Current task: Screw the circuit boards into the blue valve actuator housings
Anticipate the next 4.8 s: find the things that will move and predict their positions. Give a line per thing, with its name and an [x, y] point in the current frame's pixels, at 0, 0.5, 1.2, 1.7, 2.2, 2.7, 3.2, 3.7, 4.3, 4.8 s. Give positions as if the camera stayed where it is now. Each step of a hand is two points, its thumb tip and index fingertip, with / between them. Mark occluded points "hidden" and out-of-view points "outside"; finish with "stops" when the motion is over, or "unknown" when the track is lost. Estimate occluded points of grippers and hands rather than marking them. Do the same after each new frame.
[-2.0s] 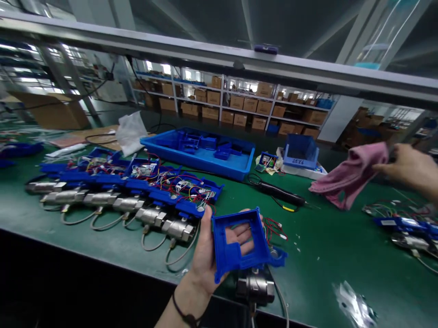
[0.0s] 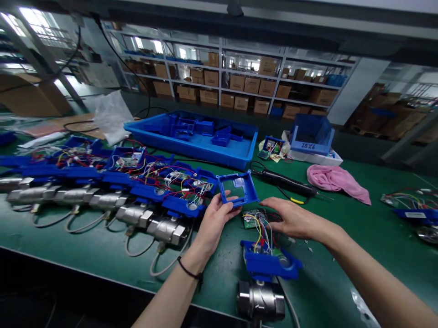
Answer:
blue housing cover with window: [237, 190] [235, 191] [254, 214] [252, 214] [251, 212] [250, 213] stops
green circuit board with wires: [254, 220] [251, 221] [261, 215] [251, 216] [249, 218] [248, 218] [247, 217] [246, 218] [245, 217] [243, 214]
black corded electric screwdriver: [287, 183] [287, 183] [287, 183] [287, 183] [287, 183] [287, 183] [287, 183] [287, 183] [286, 181] [303, 165]
left hand: [233, 203]/[230, 193] [230, 200]/[230, 198] [247, 228]/[246, 212] [249, 227]/[247, 211] [248, 229]/[248, 211] [251, 218]/[245, 213] [250, 217]/[244, 213] [251, 215]/[243, 213] [248, 215]/[240, 213] [248, 215]/[238, 211]
right hand: [268, 224]/[259, 205] [257, 226]/[252, 215] [264, 225]/[264, 207] [258, 217]/[254, 210] [253, 218]/[249, 210] [250, 218]/[250, 213] [251, 218]/[250, 210] [252, 217]/[253, 213] [295, 186]/[291, 177] [312, 179]/[310, 167]

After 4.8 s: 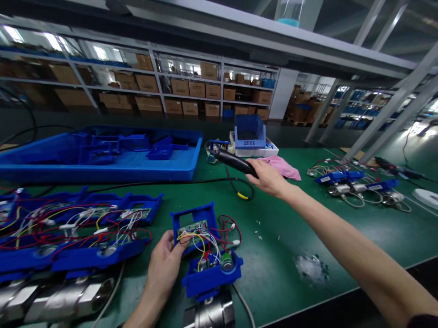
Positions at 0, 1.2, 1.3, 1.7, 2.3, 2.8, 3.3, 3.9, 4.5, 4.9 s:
blue housing cover with window: [195, 229] [196, 230] [196, 231] [197, 229] [198, 231] [200, 232] [201, 234] [201, 234] [202, 235] [198, 231]
black corded electric screwdriver: [241, 165] [314, 185] [310, 187] [315, 185] [254, 180] [228, 179] [251, 175] [240, 177] [243, 175] [251, 175]
left hand: [193, 234]/[186, 231] [197, 233]/[185, 232] [196, 234]/[185, 233] [195, 235]/[186, 233] [195, 236]/[190, 237] [195, 236]/[191, 236] [182, 260]/[193, 224] [181, 262]/[191, 223] [181, 261]/[195, 225] [189, 244]/[192, 227]
right hand: [250, 176]/[247, 165] [295, 183]/[299, 175] [293, 183]/[297, 177] [302, 179]/[304, 172] [263, 163]/[264, 153] [226, 166]/[226, 156] [274, 146]/[273, 144] [251, 158]/[254, 148] [254, 157]/[251, 147] [272, 149]/[270, 142]

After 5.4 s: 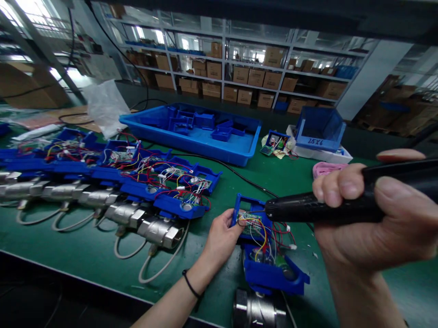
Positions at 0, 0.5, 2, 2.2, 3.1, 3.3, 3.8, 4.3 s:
black corded electric screwdriver: [359, 196] [341, 183] [352, 212] [352, 207] outside outside outside outside
left hand: [249, 221]/[247, 214] [250, 221]/[248, 214] [247, 219]/[248, 215] [247, 221]/[247, 216] [249, 218]/[231, 194] [249, 218]/[232, 192] [247, 230]/[250, 213] [272, 254]/[276, 242]
right hand: [373, 183]/[390, 156] [319, 178]/[327, 158] [281, 210]/[283, 190] [280, 199]/[288, 190] outside [437, 207]/outside [397, 207]/[406, 197] unknown

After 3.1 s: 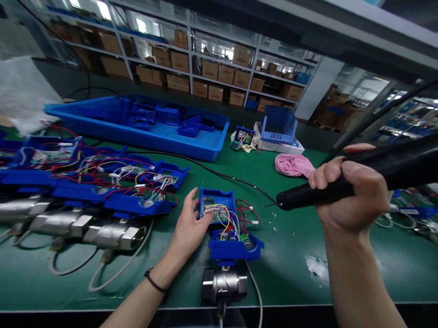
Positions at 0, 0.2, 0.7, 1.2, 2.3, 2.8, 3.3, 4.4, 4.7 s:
black corded electric screwdriver: [359, 176] [366, 175] [342, 183] [339, 203] [292, 188] [271, 171] [267, 168] [359, 174] [360, 188]
left hand: [216, 208]/[199, 189] [216, 208]/[200, 186] [212, 218]/[215, 202] [234, 233]/[237, 221] [214, 228]/[201, 183] [219, 225]/[209, 184] [218, 226]/[207, 186] [218, 222]/[206, 187] [213, 216]/[211, 188]
right hand: [346, 166]/[353, 152] [332, 174]/[337, 164] [316, 179]/[321, 171] [403, 191]/[393, 161] [315, 171]/[316, 145] [251, 169]/[257, 157] [239, 171]/[247, 166] [333, 172]/[337, 162] [331, 184]/[336, 177]

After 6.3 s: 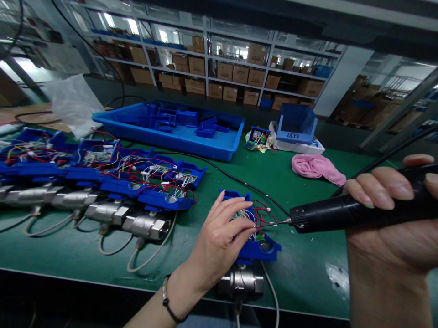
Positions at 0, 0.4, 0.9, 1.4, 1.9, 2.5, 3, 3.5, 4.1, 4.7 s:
black corded electric screwdriver: [366, 206] [357, 201] [349, 187] [324, 174] [311, 161] [294, 142] [304, 151] [258, 154] [256, 171] [265, 173]
left hand: [254, 228]/[256, 231] [252, 228]/[256, 222] [240, 225]/[250, 205] [238, 221]/[240, 218] [238, 221]/[236, 221] [239, 219]/[241, 218] [225, 207]/[231, 192] [224, 203]/[222, 210] [226, 207]/[223, 195] [232, 216]/[224, 191]
right hand: outside/[420, 166] [427, 190]/[409, 162] [395, 168]/[386, 152] [322, 164]/[327, 155] [290, 166]/[296, 156] [260, 156]/[264, 154] [281, 148]/[281, 142] [252, 168]/[254, 150] [261, 169]/[261, 161] [254, 210]/[253, 187]

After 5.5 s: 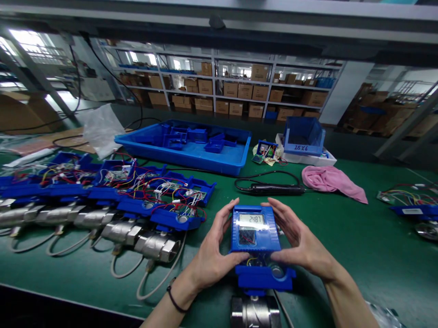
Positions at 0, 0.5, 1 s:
left hand: [252, 254]/[236, 204] [252, 255]/[236, 203] [241, 233]/[234, 206]

